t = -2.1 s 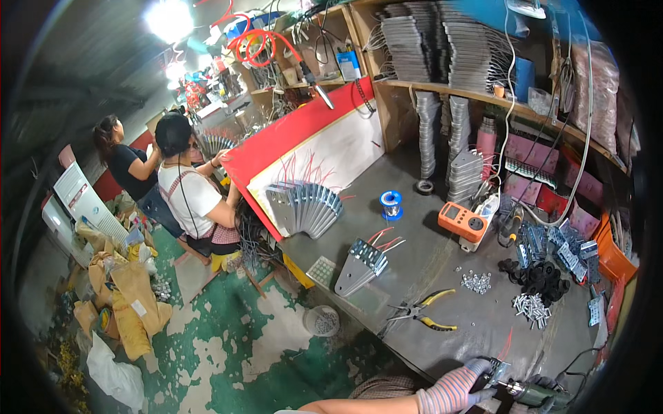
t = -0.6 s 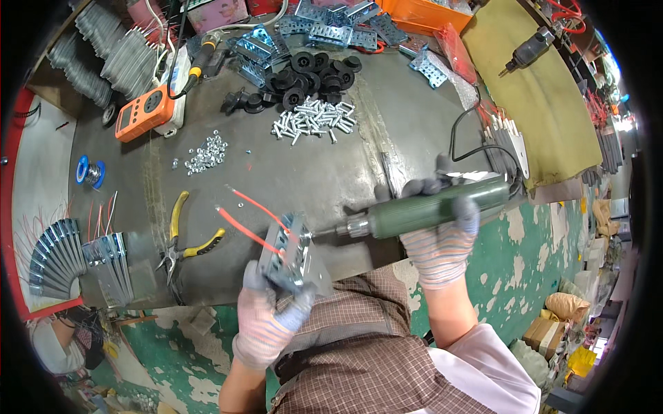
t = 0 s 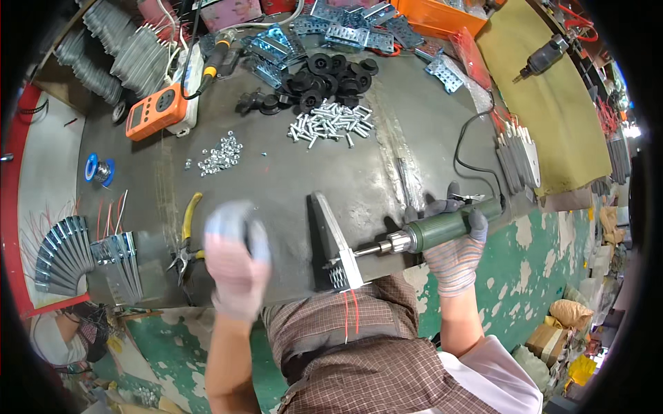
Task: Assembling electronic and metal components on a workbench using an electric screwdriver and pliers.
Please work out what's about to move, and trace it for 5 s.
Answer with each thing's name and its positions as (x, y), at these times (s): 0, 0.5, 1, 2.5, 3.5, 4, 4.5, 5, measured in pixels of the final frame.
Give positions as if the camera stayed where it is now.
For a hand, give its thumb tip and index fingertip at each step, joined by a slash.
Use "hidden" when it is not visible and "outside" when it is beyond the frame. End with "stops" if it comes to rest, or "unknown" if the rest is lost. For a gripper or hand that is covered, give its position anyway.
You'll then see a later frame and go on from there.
yellow-handled pliers: (189, 250) (189, 250) (189, 250) (189, 249) (279, 286) (274, 278) (276, 274) (297, 290)
assembled metal plate with bracket and red wires: (340, 252) (335, 252) (329, 252) (325, 251) (325, 255) (326, 254) (326, 253) (332, 254)
left hand: (249, 223)/(249, 207) (232, 177)/(229, 169) (310, 269)/(311, 259) (229, 223)/(203, 217) (298, 327)/(225, 215) (283, 320)/(224, 214) (260, 307)/(237, 247) (318, 343)/(260, 265)
right hand: (477, 211)/(457, 186) (480, 210)/(454, 184) (474, 205)/(451, 180) (468, 206)/(450, 177) (468, 207)/(445, 174) (468, 208)/(446, 176) (469, 223)/(462, 193) (468, 209)/(448, 171)

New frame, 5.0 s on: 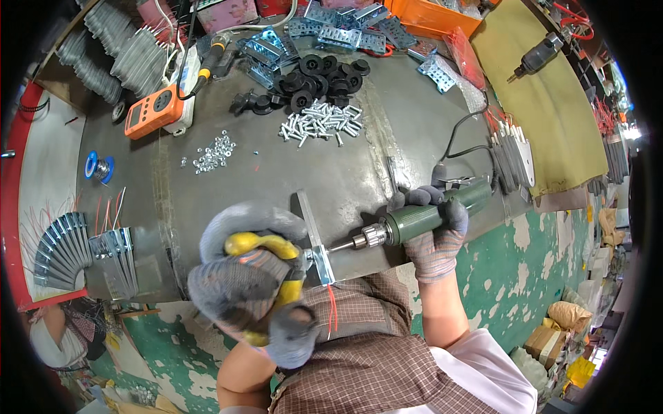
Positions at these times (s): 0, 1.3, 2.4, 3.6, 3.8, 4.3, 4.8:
green electric screwdriver: (423, 219) (439, 112) (442, 130) stops
yellow-handled pliers: (271, 271) (191, 238) stops
assembled metal plate with bracket and red wires: (317, 246) (141, 265) (123, 259) stops
triangular metal plate with red wires: (523, 158) hidden (394, 159) (245, 233) (252, 234) (302, 284) (278, 294)
perforated blue metal bracket: (436, 73) (436, 73) (436, 73) (314, 264) (291, 277) (294, 243) (277, 249)
left hand: (293, 327)/(242, 249) (174, 264)/(139, 258) (309, 242)/(313, 184) (211, 224)/(222, 208) (248, 225)/(251, 213) (296, 249)/(302, 219) (282, 281)/(299, 257)
right hand: (456, 206)/(438, 169) (455, 149)/(465, 123) (420, 202)/(434, 161) (339, 258)/(330, 245) (311, 269)/(302, 256) (321, 232)/(322, 225) (303, 238)/(300, 226)

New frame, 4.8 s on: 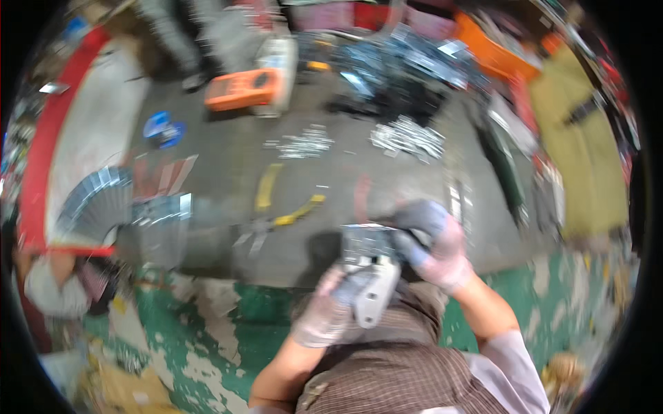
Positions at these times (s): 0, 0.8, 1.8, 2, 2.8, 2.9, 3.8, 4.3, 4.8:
triangular metal plate with red wires: (374, 282) (387, 266) (360, 252) (359, 255) (350, 247) (349, 247) (370, 235) (377, 232) (423, 229)
perforated blue metal bracket: (368, 244) (383, 235) (355, 224) (353, 226) (341, 212) (341, 212) (366, 215) (366, 217) (413, 216)
left hand: (368, 273)/(384, 256) (377, 243)/(388, 243) (349, 243)/(348, 226) (353, 248)/(349, 229) (331, 223)/(345, 218) (331, 222)/(347, 220) (378, 238)/(372, 214) (390, 239)/(382, 215) (415, 243)/(399, 220)
right hand: (398, 238)/(399, 227) (405, 230)/(409, 219) (389, 241)/(394, 226) (389, 231)/(395, 224) (412, 169)/(419, 157) (421, 153)/(421, 143) (369, 247)/(374, 233) (399, 243)/(399, 213) (415, 258)/(433, 211)

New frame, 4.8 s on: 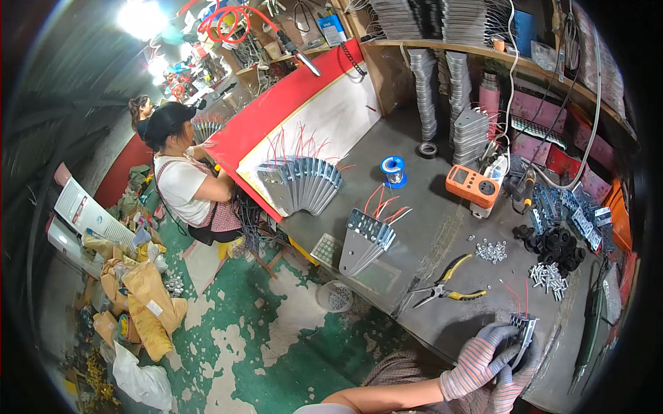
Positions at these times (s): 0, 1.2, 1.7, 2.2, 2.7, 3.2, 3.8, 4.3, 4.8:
green electric screwdriver: (594, 321) (594, 321) (594, 321) (591, 328) (565, 368) (552, 369) stops
triangular metal plate with red wires: (521, 342) (495, 353) (503, 352) (489, 357) (493, 355) (492, 359) (490, 365) stops
perforated blue metal bracket: (523, 327) (499, 330) (509, 334) (498, 335) (502, 335) (504, 336) (502, 345) stops
left hand: (512, 349)/(511, 328) (486, 328)/(480, 321) (496, 351)/(497, 338) (487, 352)/(483, 343) (488, 349)/(486, 343) (490, 353)/(490, 346) (489, 296)/(491, 288) (478, 265)/(480, 259) (496, 309)/(496, 304)
right hand: (503, 361)/(532, 333) (492, 368)/(505, 335) (486, 370)/(514, 345) (581, 336)/(599, 320) (582, 368)/(584, 346) (565, 374)/(562, 365) (566, 378)/(568, 353) stops

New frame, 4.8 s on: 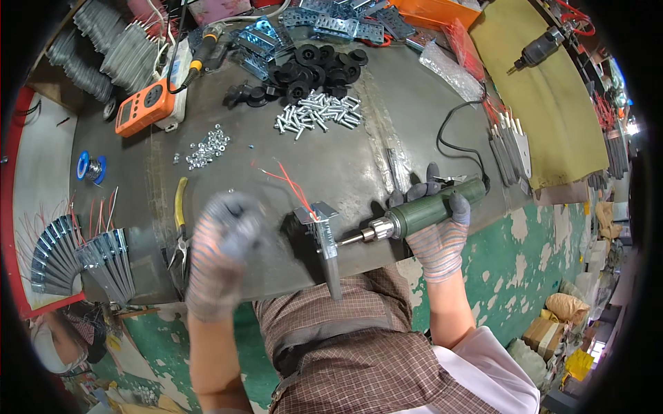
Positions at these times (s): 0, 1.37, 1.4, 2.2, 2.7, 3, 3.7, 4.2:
green electric screwdriver: (425, 212) (421, 214) (421, 213) (420, 212) (423, 218) (433, 217) (425, 217) (439, 217)
yellow-handled pliers: (186, 240) (186, 240) (186, 240) (253, 267) (265, 275) (264, 274) (191, 254) (191, 254)
triangular metal plate with red wires: (328, 257) (326, 258) (325, 258) (319, 259) (321, 261) (326, 266) (327, 271) (318, 272)
perforated blue metal bracket: (319, 221) (316, 222) (315, 222) (309, 226) (311, 227) (315, 231) (319, 241) (302, 252)
left hand: (255, 213)/(252, 205) (234, 227)/(198, 209) (231, 225)/(196, 207) (287, 298)/(259, 256) (291, 320)/(275, 275) (301, 323)/(270, 263) (245, 246)/(208, 219) (326, 290)/(301, 264)
right hand: (458, 196)/(434, 168) (457, 198)/(434, 168) (456, 197)/(434, 168) (455, 195)/(430, 165) (452, 205)/(442, 178) (459, 210)/(451, 166) (462, 203)/(440, 172) (495, 205)/(466, 168)

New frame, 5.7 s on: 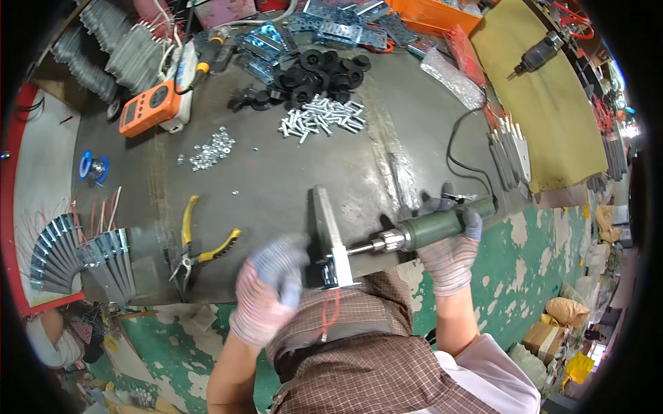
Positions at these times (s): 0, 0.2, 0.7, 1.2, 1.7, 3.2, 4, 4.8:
green electric screwdriver: (435, 227) (435, 224) (433, 225) (433, 224) (433, 222) (431, 220) (431, 224) (430, 214)
yellow-handled pliers: (193, 255) (193, 255) (193, 255) (193, 255) (193, 255) (260, 252) (267, 260) (200, 233)
left hand: (287, 264)/(290, 249) (221, 176)/(217, 156) (215, 176)/(219, 166) (235, 178)/(233, 170) (312, 257)/(315, 249) (275, 267)/(265, 256) (276, 281)/(265, 253) (258, 229)/(243, 195)
right hand: (470, 208)/(451, 186) (471, 207)/(449, 184) (472, 205)/(449, 182) (472, 207)/(451, 180) (475, 204)/(450, 179) (469, 206)/(452, 175) (466, 212)/(456, 186) (470, 191)/(450, 163)

